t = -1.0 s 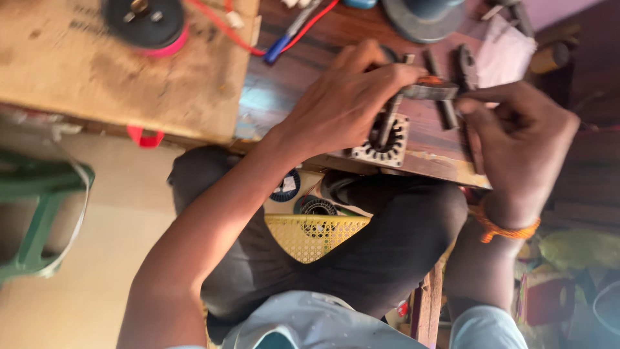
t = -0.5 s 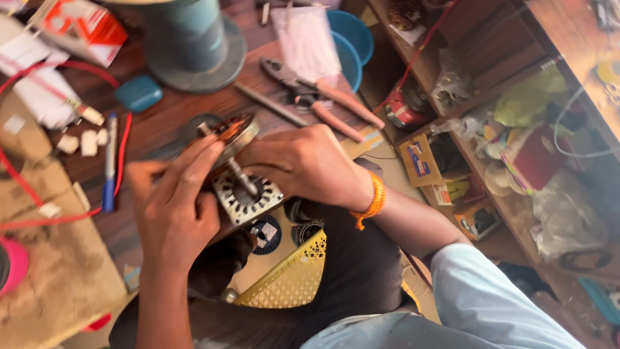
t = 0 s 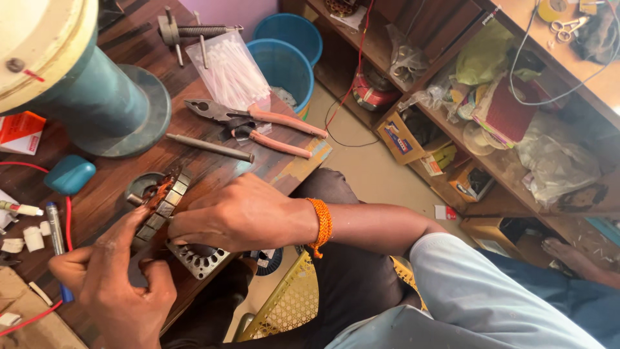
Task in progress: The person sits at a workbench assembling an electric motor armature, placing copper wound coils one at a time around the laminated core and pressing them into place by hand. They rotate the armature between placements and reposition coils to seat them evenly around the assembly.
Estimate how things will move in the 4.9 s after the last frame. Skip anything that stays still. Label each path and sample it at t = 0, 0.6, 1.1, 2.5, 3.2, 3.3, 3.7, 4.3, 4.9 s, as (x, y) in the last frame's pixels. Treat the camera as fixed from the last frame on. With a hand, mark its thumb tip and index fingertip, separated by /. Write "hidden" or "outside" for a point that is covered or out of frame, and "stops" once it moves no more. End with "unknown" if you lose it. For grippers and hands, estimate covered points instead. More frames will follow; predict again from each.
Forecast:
copper-wound motor armature with shaft: (158, 211) (168, 197) (170, 194) (172, 185) (178, 183) (179, 183) (180, 182) (171, 186) (168, 191)
left hand: (142, 259)/(141, 207) (175, 236)/(157, 190) (175, 233)/(156, 186) (186, 198)/(174, 209) (201, 197)/(189, 208) (196, 199)/(186, 203) (194, 204)/(189, 211) (183, 202)/(161, 198) (175, 206)/(173, 190)
right hand: (188, 243)/(174, 230) (217, 199)/(209, 194) (231, 191)/(221, 188) (146, 165)/(136, 167) (145, 162)/(135, 161) (142, 157)/(133, 156) (157, 111)/(171, 104) (235, 164)/(231, 156) (231, 200)/(224, 198)

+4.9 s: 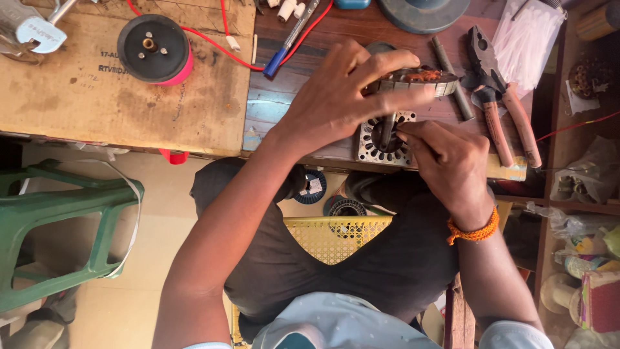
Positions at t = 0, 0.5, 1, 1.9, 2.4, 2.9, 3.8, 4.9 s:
left hand: (381, 97)/(427, 88) (390, 107)/(392, 101) (387, 113)/(407, 103) (410, 121)/(411, 113) (404, 106)/(389, 108) (392, 101)/(392, 98) (419, 94)/(463, 63) (407, 104)/(415, 96)
right hand: (408, 135)/(408, 128) (443, 143)/(446, 134) (425, 158)/(419, 146) (431, 159)/(431, 146) (435, 65)/(439, 61) (434, 37)/(438, 28) (484, 95)/(491, 88) (424, 128)/(430, 127)

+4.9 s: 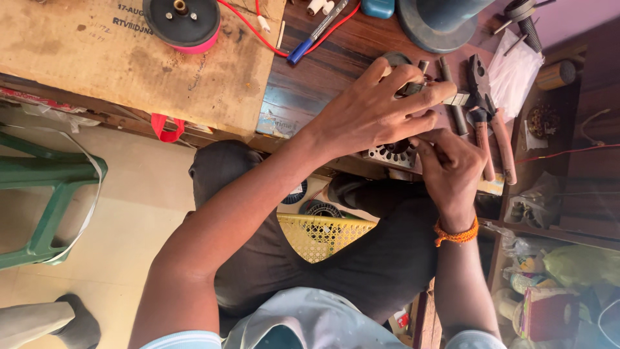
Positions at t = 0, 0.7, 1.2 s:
left hand: (411, 115)/(421, 108) (409, 110)/(400, 107) (411, 112)/(407, 106)
right hand: (419, 140)/(425, 140) (466, 137)/(472, 127) (453, 69)/(452, 62)

